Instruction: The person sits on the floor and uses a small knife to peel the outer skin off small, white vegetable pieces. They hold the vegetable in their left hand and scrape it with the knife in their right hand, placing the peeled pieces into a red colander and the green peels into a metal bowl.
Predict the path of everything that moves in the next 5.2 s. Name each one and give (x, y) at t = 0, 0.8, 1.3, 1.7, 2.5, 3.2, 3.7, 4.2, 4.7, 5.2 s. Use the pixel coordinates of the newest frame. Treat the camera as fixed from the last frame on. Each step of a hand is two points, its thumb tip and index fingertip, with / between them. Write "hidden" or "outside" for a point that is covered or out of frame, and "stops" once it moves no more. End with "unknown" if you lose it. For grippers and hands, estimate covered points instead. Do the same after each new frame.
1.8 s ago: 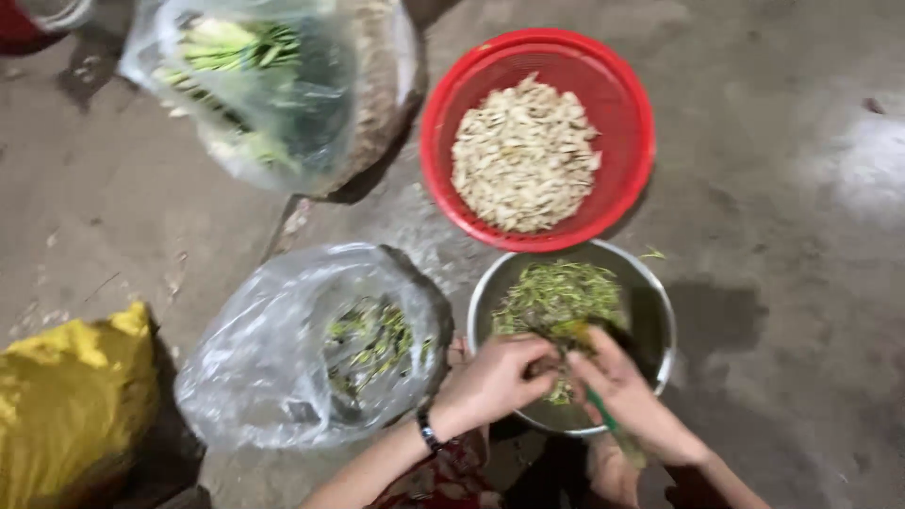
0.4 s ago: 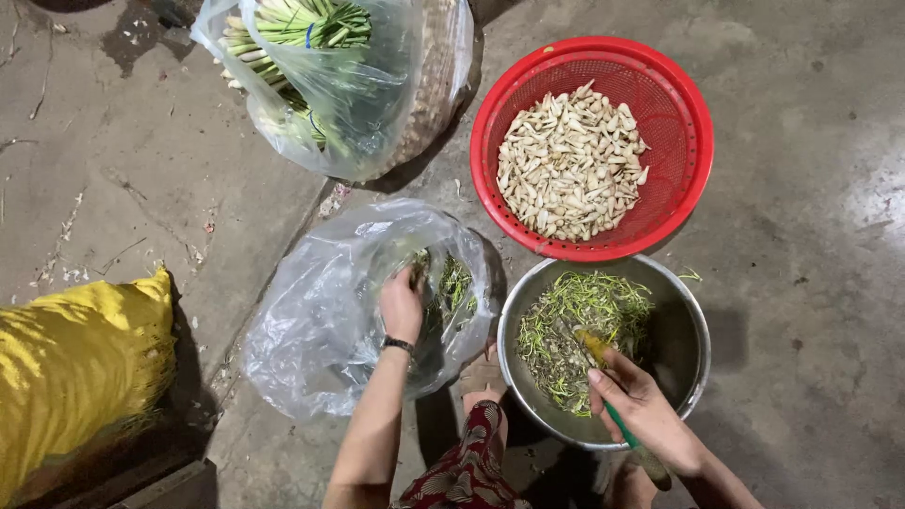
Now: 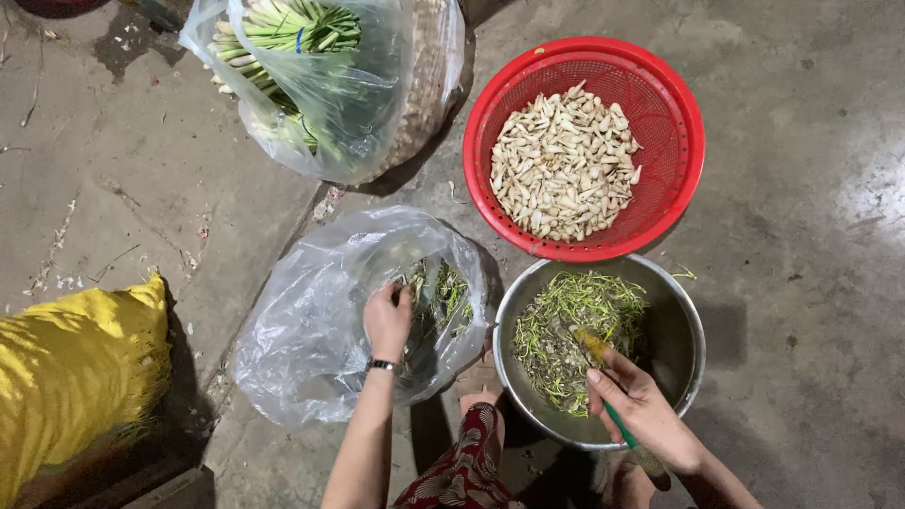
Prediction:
small green-handled knife: (612, 411) (612, 420) (600, 429) (623, 401) (622, 436) (620, 438) (622, 437) (610, 425) (617, 434) (630, 419)
first cluster of small white bulbs with stems: hidden (410, 291) (523, 345) (550, 343) (535, 367) (545, 368) (551, 381) (538, 350) (538, 372) (560, 397)
left hand: (404, 292)/(397, 289) (400, 303)/(385, 273) (532, 359)/(535, 317) (536, 353)/(541, 326) (549, 377)/(551, 368) (551, 384)/(552, 375) (558, 396)/(562, 386) (542, 362)/(562, 342) (556, 386)/(551, 315) (588, 391)/(592, 385)
right hand: (594, 375)/(583, 366) (589, 384)/(575, 343) (583, 399)/(559, 374) (615, 381)/(603, 380) (607, 410)/(574, 366) (609, 413)/(580, 378) (604, 410)/(581, 380) (594, 414)/(573, 399) (595, 407)/(573, 392) (616, 378)/(604, 341)

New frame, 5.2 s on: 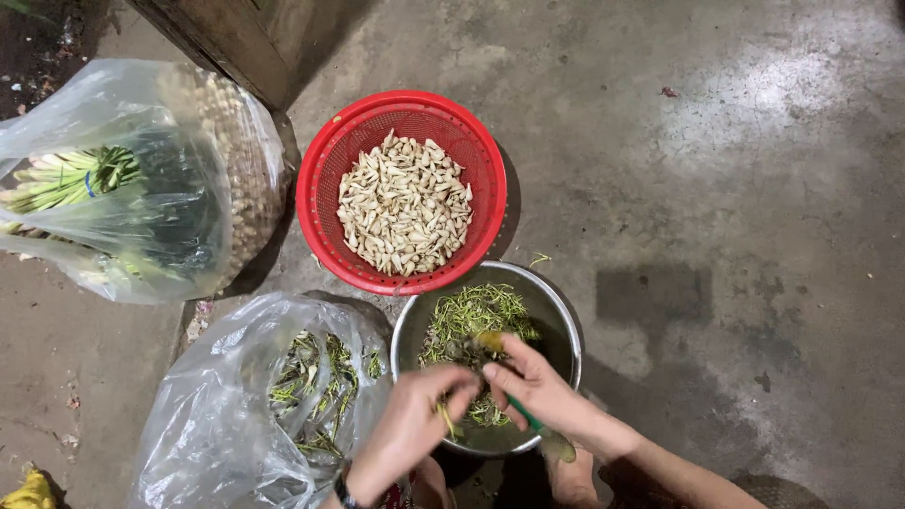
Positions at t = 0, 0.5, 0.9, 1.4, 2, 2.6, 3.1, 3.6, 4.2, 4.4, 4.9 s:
small green-handled knife: (513, 402) (517, 397) (500, 414) (494, 404) (502, 408) (502, 394) (499, 399) (500, 400) (492, 407) (500, 403) (522, 387)
first cluster of small white bulbs with stems: (447, 410) (410, 306) (428, 348) (432, 369) (446, 370) (444, 366) (439, 354) (436, 357) (434, 367) (442, 368) hidden
left hand: (468, 394)/(473, 386) (415, 319)/(426, 300) (422, 358)/(421, 342) (432, 368)/(431, 364) (446, 379)/(444, 372) (442, 375)/(441, 361) (433, 367)/(428, 344) (431, 364)/(435, 346) (443, 381)/(449, 363) (451, 376)/(446, 372) (446, 333)/(446, 304)
right hand: (488, 371)/(473, 340) (493, 366)/(477, 331) (475, 395)/(467, 347) (477, 398)/(456, 357) (478, 394)/(462, 353) (486, 389)/(489, 399) (483, 399)/(461, 357) (486, 392)/(461, 355) (473, 406)/(458, 374) (478, 395)/(458, 369) (500, 353)/(488, 338)

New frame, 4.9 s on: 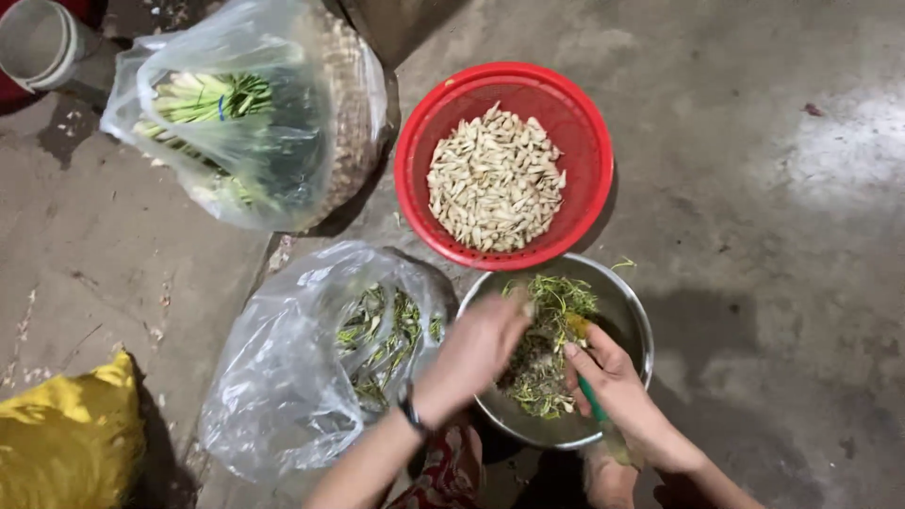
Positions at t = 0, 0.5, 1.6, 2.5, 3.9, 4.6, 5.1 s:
small green-handled knife: (585, 387) (568, 406) (558, 417) (566, 414) (569, 397) (606, 359) (575, 370)
left hand: (524, 316)/(528, 287) (371, 293)/(373, 288) (491, 379)/(490, 362) (500, 383)/(500, 365) (491, 319)/(500, 299) (391, 214)/(388, 220) (423, 273)/(424, 252)
right hand: (569, 349)/(557, 331) (541, 372)/(529, 327) (534, 391)/(525, 390) (541, 381)/(521, 347) (550, 360)/(539, 323) (599, 369)/(587, 336) (549, 334)/(532, 299)

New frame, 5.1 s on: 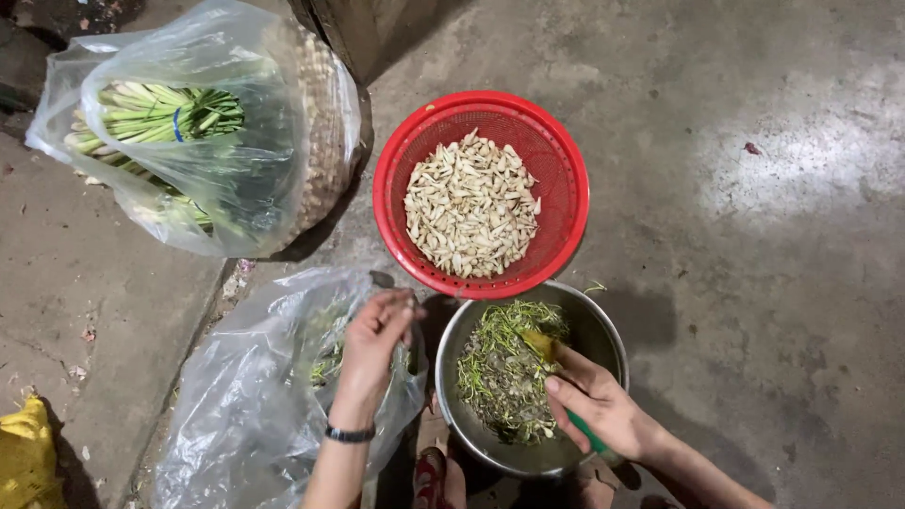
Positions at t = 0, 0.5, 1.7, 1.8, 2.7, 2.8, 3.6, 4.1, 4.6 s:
small green-handled knife: (575, 417) (575, 429) (547, 453) (548, 451) (552, 455) (551, 454) (540, 446) (542, 447) (549, 443)
left hand: (410, 314)/(409, 290) (339, 367)/(344, 356) (476, 411)/(473, 393) (477, 414)/(472, 394) (480, 414)/(472, 391) (479, 415)/(473, 391) (482, 410)/(476, 387) (484, 405)/(477, 384) (480, 403)/(477, 382)
right hand: (549, 381)/(526, 341) (555, 397)/(531, 363) (526, 429)/(491, 396) (526, 428)/(511, 428) (531, 430)/(500, 409) (530, 430)/(507, 417) (524, 437)/(498, 402) (526, 433)/(500, 382) (530, 420)/(505, 405)

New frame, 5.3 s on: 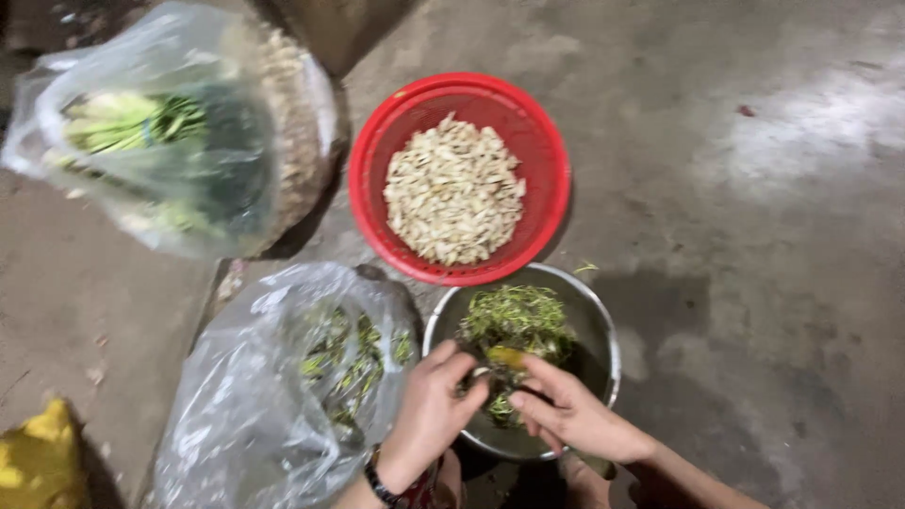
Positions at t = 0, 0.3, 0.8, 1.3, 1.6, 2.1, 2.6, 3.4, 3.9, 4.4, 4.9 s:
second cluster of small white bulbs with stems: hidden hidden hidden hidden hidden hidden hidden hidden (359, 348) (468, 358) (464, 359)
left hand: (480, 382)/(476, 378) (470, 334)/(463, 297) (303, 319)/(313, 309) (320, 337)/(320, 339) (309, 319)/(317, 310) (318, 324)/(321, 323) (330, 319)/(326, 317) (315, 358)/(323, 342) (353, 358)/(355, 356) (461, 376)/(466, 340) (472, 370)/(470, 350)
right hand: (517, 400)/(500, 361) (527, 371)/(519, 360) (529, 379)/(521, 371) (525, 381)/(514, 363) (519, 383)/(503, 359) (519, 381)/(504, 362) (524, 382)/(513, 360) (523, 390)/(501, 354) (506, 399)/(496, 391) (515, 390)/(488, 367) (513, 399)/(494, 360)

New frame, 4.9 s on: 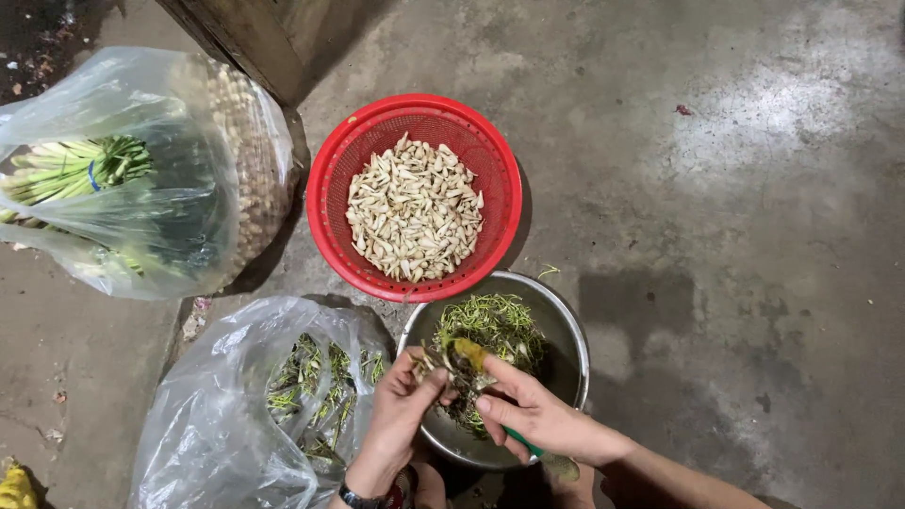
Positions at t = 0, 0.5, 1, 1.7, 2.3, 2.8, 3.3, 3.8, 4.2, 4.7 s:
small green-handled knife: (503, 423) (504, 392) (502, 408) (520, 423) (515, 429) (514, 431) (513, 429) (511, 429) (516, 423) (512, 419)
second cluster of small white bulbs with stems: (436, 368) (444, 368) (434, 374) (440, 383) (439, 386) (439, 387) (439, 388) (437, 380) (434, 371) (440, 387)
left hand: (444, 377)/(441, 358) (454, 384)/(448, 352) (456, 375)/(452, 369) (444, 394)/(449, 385) (446, 399)/(436, 386) (444, 399)/(435, 391) (445, 400)/(437, 392) (443, 388)/(441, 376) (436, 379)/(438, 362) (451, 389)/(452, 379)
right hand: (484, 403)/(465, 365) (494, 373)/(485, 372) (487, 386)/(469, 378) (498, 403)/(485, 405) (491, 410)/(482, 409) (490, 410)/(480, 411) (489, 407)/(488, 415) (488, 408)/(479, 405) (491, 396)/(481, 397) (489, 404)/(471, 384)

